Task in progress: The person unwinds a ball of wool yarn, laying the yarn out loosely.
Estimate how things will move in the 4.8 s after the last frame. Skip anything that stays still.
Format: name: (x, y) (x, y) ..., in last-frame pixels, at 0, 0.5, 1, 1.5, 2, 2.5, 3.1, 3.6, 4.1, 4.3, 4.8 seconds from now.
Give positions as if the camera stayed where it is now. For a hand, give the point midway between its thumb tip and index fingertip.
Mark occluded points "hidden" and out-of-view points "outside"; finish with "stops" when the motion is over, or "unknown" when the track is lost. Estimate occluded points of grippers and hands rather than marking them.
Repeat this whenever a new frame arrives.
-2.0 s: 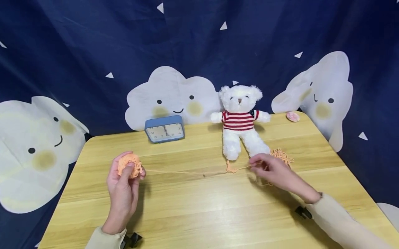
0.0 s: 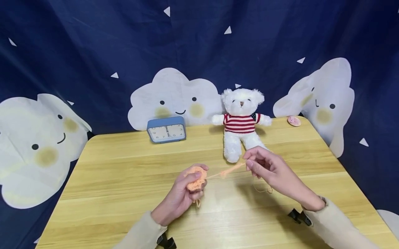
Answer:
orange yarn ball: (196, 178) (161, 169) (123, 167) (141, 167) (150, 167) (153, 167) (158, 167) (152, 170) (148, 169) (147, 169) (155, 170)
loose orange yarn: (267, 176) (272, 173) (274, 169) (272, 174) (273, 168) (274, 168) (274, 169) (270, 178) (274, 169) stops
left hand: (204, 173) (167, 164) (128, 159) (145, 160) (156, 160) (160, 161) (164, 161) (159, 162) (153, 163) (152, 162) (162, 161)
right hand: (246, 163) (269, 158) (286, 160) (273, 164) (213, 167) (205, 181) (194, 181) (256, 161) (303, 154) (302, 159) (273, 151)

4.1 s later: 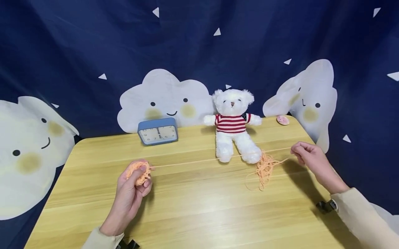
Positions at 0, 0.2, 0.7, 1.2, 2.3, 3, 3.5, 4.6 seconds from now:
orange yarn ball: (139, 172) (138, 172) (147, 173) (157, 176) (157, 176) (154, 173) (163, 169) (157, 171)
left hand: (144, 165) (144, 164) (154, 163) (164, 167) (160, 171) (155, 165) (163, 160) (159, 163)
right hand: (292, 152) (291, 156) (263, 149) (195, 171) (277, 150) (270, 155) (211, 169) (230, 162)

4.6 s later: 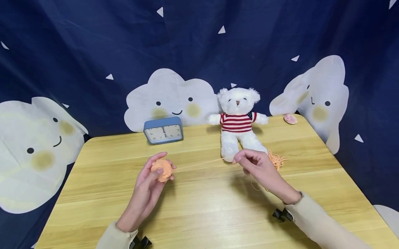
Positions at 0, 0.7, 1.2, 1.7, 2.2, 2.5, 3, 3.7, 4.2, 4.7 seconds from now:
orange yarn ball: (161, 170) (163, 172) (159, 170) (165, 171) (170, 171) (166, 169) (161, 170) (159, 169) (160, 170) (167, 171)
loose orange yarn: (275, 163) (270, 167) (273, 167) (275, 169) (274, 167) (273, 166) (275, 164) (271, 167) (273, 167) (270, 170)
left hand: (163, 162) (167, 168) (163, 166) (169, 167) (174, 167) (171, 167) (165, 167) (161, 167) (162, 167) (166, 166)
right hand: (235, 161) (273, 150) (287, 157) (247, 157) (189, 180) (198, 179) (237, 165) (274, 155) (285, 159) (269, 152)

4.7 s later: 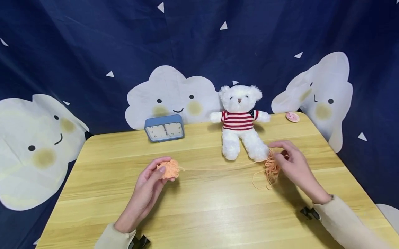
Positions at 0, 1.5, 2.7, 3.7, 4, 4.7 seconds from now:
orange yarn ball: (168, 169) (172, 168) (168, 166) (179, 167) (186, 164) (191, 167)
loose orange yarn: (272, 169) (268, 177) (274, 165) (275, 165) (275, 165) (272, 167)
left hand: (167, 164) (169, 166) (166, 165) (178, 165) (186, 162) (186, 164)
right hand: (270, 150) (254, 157) (281, 155) (199, 167) (215, 164) (276, 155)

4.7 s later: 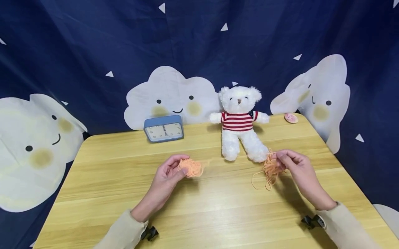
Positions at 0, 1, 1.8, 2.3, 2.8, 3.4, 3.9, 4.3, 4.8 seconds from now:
orange yarn ball: (191, 168) (185, 165) (189, 166) (187, 166) (204, 174) (221, 177) (224, 176) (213, 170) (190, 168)
left hand: (187, 164) (182, 163) (186, 163) (183, 164) (181, 165) (201, 169) (226, 177) (214, 170) (194, 166)
right hand: (276, 156) (285, 150) (221, 174) (269, 157) (287, 154) (286, 158) (282, 158) (285, 157) (288, 155)

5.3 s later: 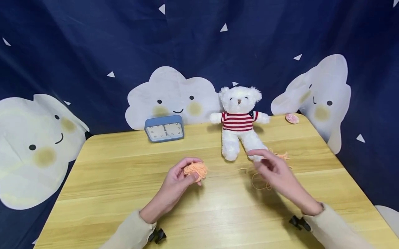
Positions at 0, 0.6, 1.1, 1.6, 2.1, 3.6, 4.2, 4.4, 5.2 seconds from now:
orange yarn ball: (196, 171) (195, 172) (191, 173) (191, 174) (185, 172) (192, 171) (187, 170) (182, 167) (175, 169)
left hand: (200, 170) (200, 171) (194, 171) (193, 172) (185, 166) (193, 170) (186, 167) (179, 165) (178, 166)
right hand: (250, 159) (237, 171) (269, 155) (285, 150) (289, 148) (230, 170) (247, 174) (246, 182) (282, 159)

